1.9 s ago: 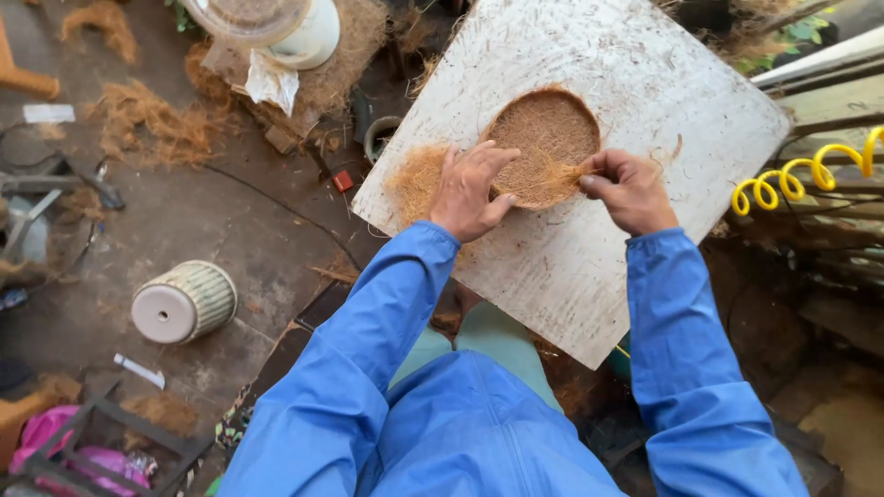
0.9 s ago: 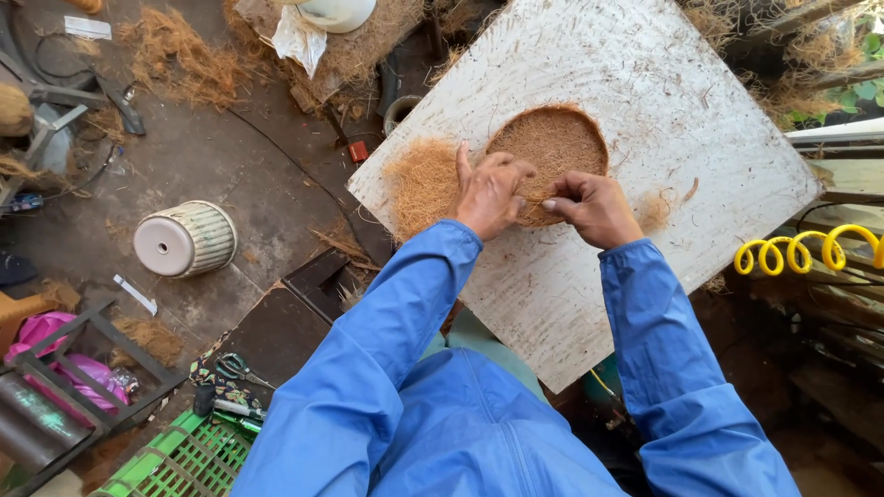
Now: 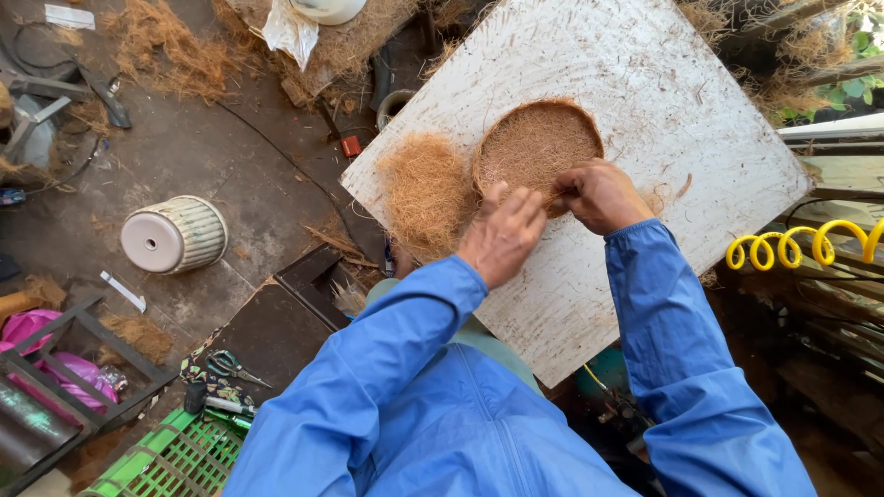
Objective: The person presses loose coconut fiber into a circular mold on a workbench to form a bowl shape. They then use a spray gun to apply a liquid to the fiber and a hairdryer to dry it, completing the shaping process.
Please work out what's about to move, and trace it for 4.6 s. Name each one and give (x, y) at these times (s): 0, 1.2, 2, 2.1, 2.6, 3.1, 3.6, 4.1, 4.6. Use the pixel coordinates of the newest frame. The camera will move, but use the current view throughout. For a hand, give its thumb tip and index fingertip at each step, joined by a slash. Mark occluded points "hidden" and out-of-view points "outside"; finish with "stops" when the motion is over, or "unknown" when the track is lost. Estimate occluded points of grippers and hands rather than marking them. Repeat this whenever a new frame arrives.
left hand: (516, 230)/(534, 220) (543, 272)/(565, 225) (545, 272)/(565, 225) (548, 272)/(566, 224) (550, 271)/(569, 222) (548, 271)/(565, 224) (533, 242)/(539, 204) (530, 245)/(532, 212) (545, 253)/(547, 214)
right hand: (557, 199)/(558, 198) (567, 188)/(567, 190) (572, 187)/(574, 189) (575, 191)/(575, 190) (547, 188)/(541, 184) (555, 151)/(553, 144) (634, 166)/(643, 143) (569, 193)/(575, 188) (576, 185)/(581, 174)

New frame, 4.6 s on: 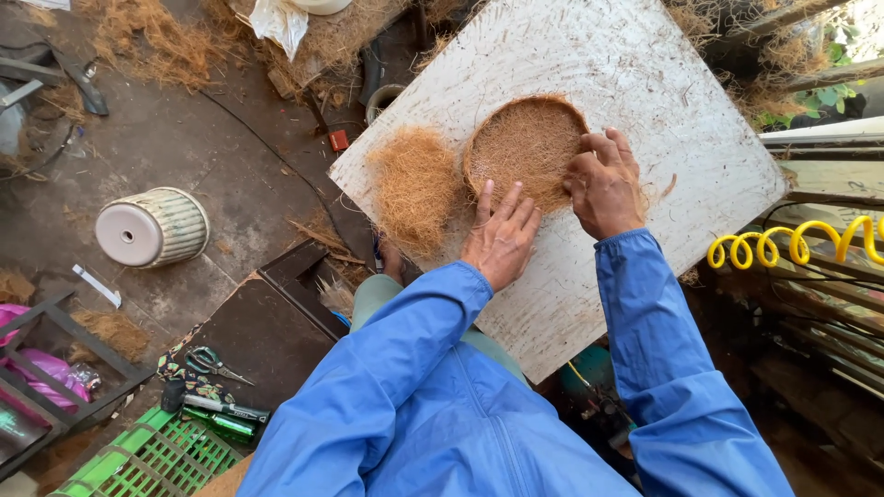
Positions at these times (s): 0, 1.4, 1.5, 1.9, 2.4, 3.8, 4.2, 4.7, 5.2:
tuft of coconut fiber: hidden (434, 235) (437, 235) (472, 258) (549, 239) (516, 152) (507, 157) (505, 162) (511, 165)
left hand: (534, 249)/(536, 211) (421, 222)/(448, 206) (421, 219)/(444, 206) (418, 224)/(444, 204) (425, 212)/(438, 176) (510, 162)/(497, 125) (502, 145)/(500, 139) (502, 150)/(501, 145) (422, 122)/(420, 119)
right hand: (565, 182)/(571, 171) (433, 240)/(435, 237) (436, 239)/(438, 235) (488, 274)/(490, 269) (556, 248)/(563, 240) (526, 147)/(525, 144) (514, 153)/(515, 145) (511, 154)/(512, 148) (522, 158)/(517, 148)

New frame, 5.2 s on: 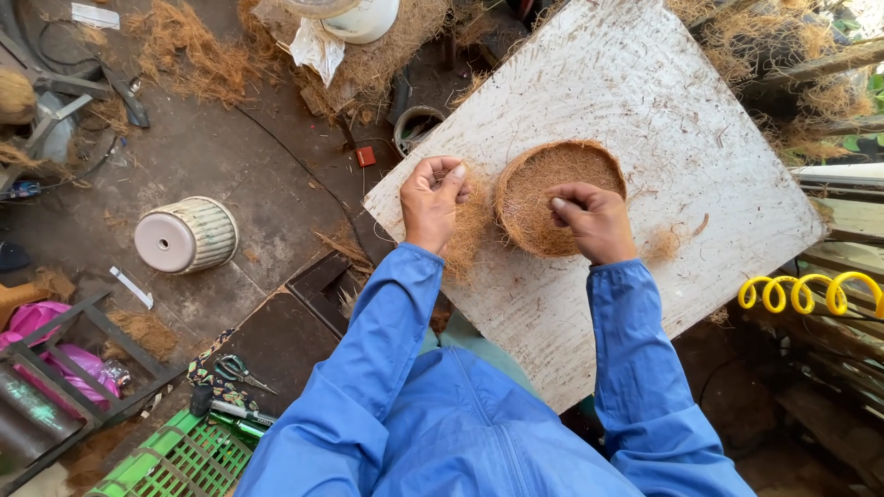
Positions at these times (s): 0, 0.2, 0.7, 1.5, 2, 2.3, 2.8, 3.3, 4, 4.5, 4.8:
tuft of coconut fiber: (544, 208) (526, 190) (533, 167) (520, 213) (515, 215) (550, 212) hidden hidden hidden hidden hidden
tuft of coconut fiber: hidden hidden hidden hidden hidden hidden hidden hidden (465, 263) (553, 280) (576, 260)
left hand: (460, 168)/(458, 165) (455, 174)/(451, 169) (459, 191)/(458, 181) (514, 202)/(510, 195) (481, 184)/(479, 179) (444, 158)/(443, 153) (458, 163)/(455, 130) (466, 225)/(467, 192) (468, 222)/(462, 187) (469, 224)/(462, 188) (510, 232)/(491, 188)
right hand: (555, 202)/(551, 192) (526, 187)/(528, 181) (538, 162)/(543, 159) (531, 210)/(532, 201) (538, 215)/(542, 205) (562, 201)/(565, 195) (594, 207)/(596, 200) (458, 263)/(458, 265) (471, 268)/(474, 267) (579, 288)/(576, 280) (596, 259)/(590, 255)

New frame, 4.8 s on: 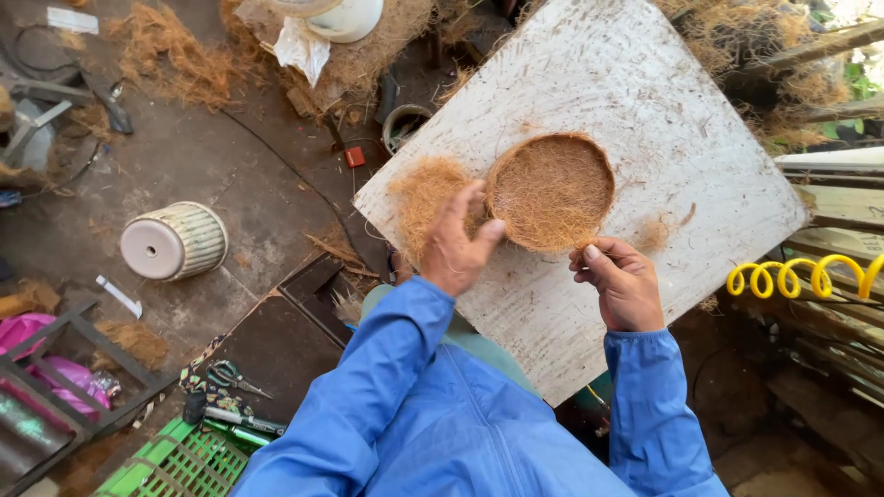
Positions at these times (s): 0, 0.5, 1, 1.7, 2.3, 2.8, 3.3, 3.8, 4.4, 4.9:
tuft of coconut fiber: (569, 250) (531, 228) (516, 189) (542, 204) (529, 228) (532, 224) (530, 223) hidden hidden hidden
tuft of coconut fiber: hidden hidden hidden hidden hidden hidden hidden hidden (458, 263) (559, 276)
left hand: (503, 223)/(482, 180) (518, 222)/(515, 217) (521, 238)/(510, 208) (514, 208)/(519, 187) (527, 211)/(530, 203) (514, 202)/(518, 198) (519, 211)/(508, 198) (430, 197)/(446, 184) (457, 236)/(464, 213) (459, 229)/(462, 208)
right hand: (588, 248)/(583, 244) (549, 218)/(547, 213) (521, 179)/(522, 165) (547, 202)/(552, 190) (528, 247)/(522, 232) (550, 238)/(546, 232) (551, 243)/(535, 235) (498, 291)/(494, 279) (464, 266)/(466, 266) (576, 292)/(573, 285)

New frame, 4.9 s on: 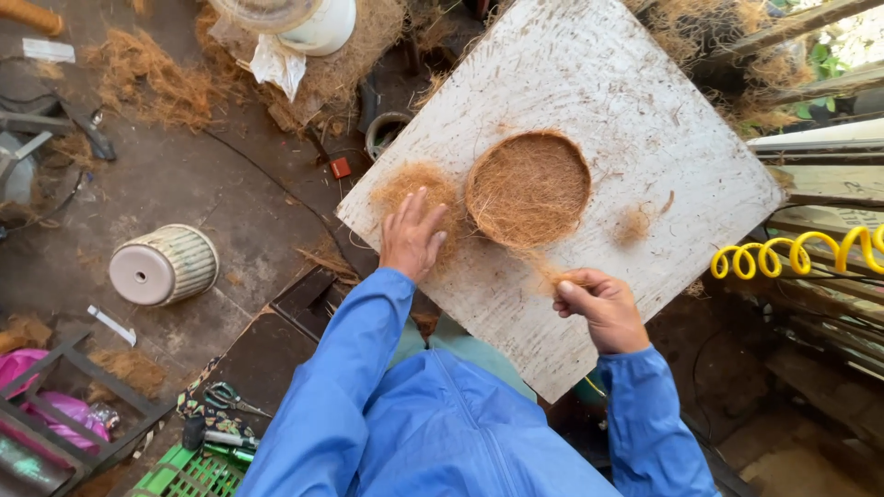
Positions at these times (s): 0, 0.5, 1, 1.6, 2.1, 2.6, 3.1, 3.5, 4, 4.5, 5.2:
tuft of coconut fiber: (543, 272) (543, 226) (556, 192) (571, 182) (572, 178) hidden hidden hidden hidden hidden hidden
left hand: (442, 232)/(444, 211) (538, 208)/(531, 182) (539, 170)/(541, 158) (564, 206)/(569, 160) (559, 217)/(561, 184) (563, 201)/(573, 161) (542, 200)/(547, 155) (435, 188)/(439, 154) (416, 244)/(456, 228) (426, 254)/(450, 219) (432, 244)/(453, 215)
right hand: (560, 286)/(558, 280) (559, 223)/(560, 216) (578, 176)/(580, 178) (576, 176)/(584, 181) (584, 178)/(591, 191) (583, 189)/(584, 175) (561, 205)/(581, 171) (537, 253)/(535, 247) (424, 272)/(435, 265) (447, 250)/(459, 246) (463, 265)/(464, 263)

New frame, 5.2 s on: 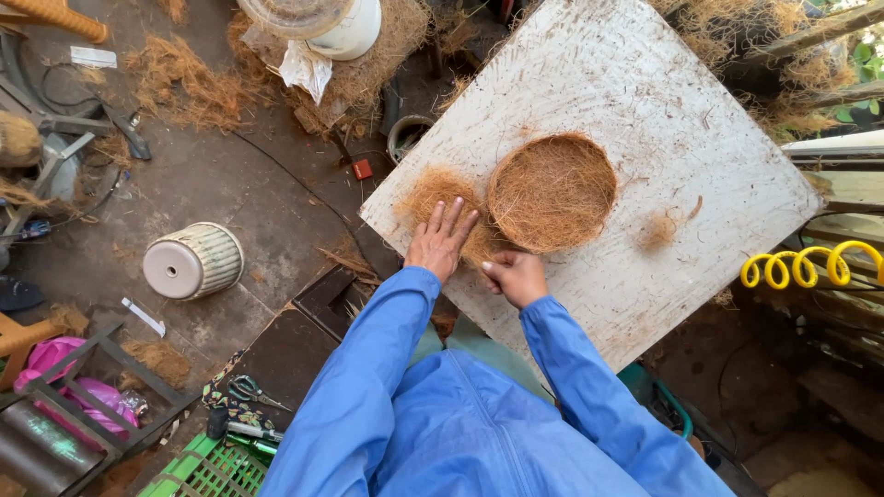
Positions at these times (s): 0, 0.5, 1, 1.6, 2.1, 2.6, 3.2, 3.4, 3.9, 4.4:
tuft of coconut fiber: (482, 253) (598, 261) (611, 186) (554, 147) (552, 150) hidden hidden hidden hidden hidden
left hand: (453, 244)/(475, 215) (449, 261)/(472, 214) (501, 240)/(500, 199) (553, 212)/(546, 167) (525, 181)/(525, 176) (516, 159)/(524, 162) (501, 159)/(510, 156) (467, 156)/(473, 156) (420, 184)/(424, 170) (470, 224)/(466, 190)
right hand: (484, 266)/(485, 264) (608, 269)/(605, 253) (629, 193)/(629, 190) (563, 145)/(562, 138) (575, 138)/(589, 130) (542, 187)/(544, 154) (535, 187)/(540, 148) (536, 187)/(541, 150) (547, 206)/(547, 201) (461, 256)/(460, 260)

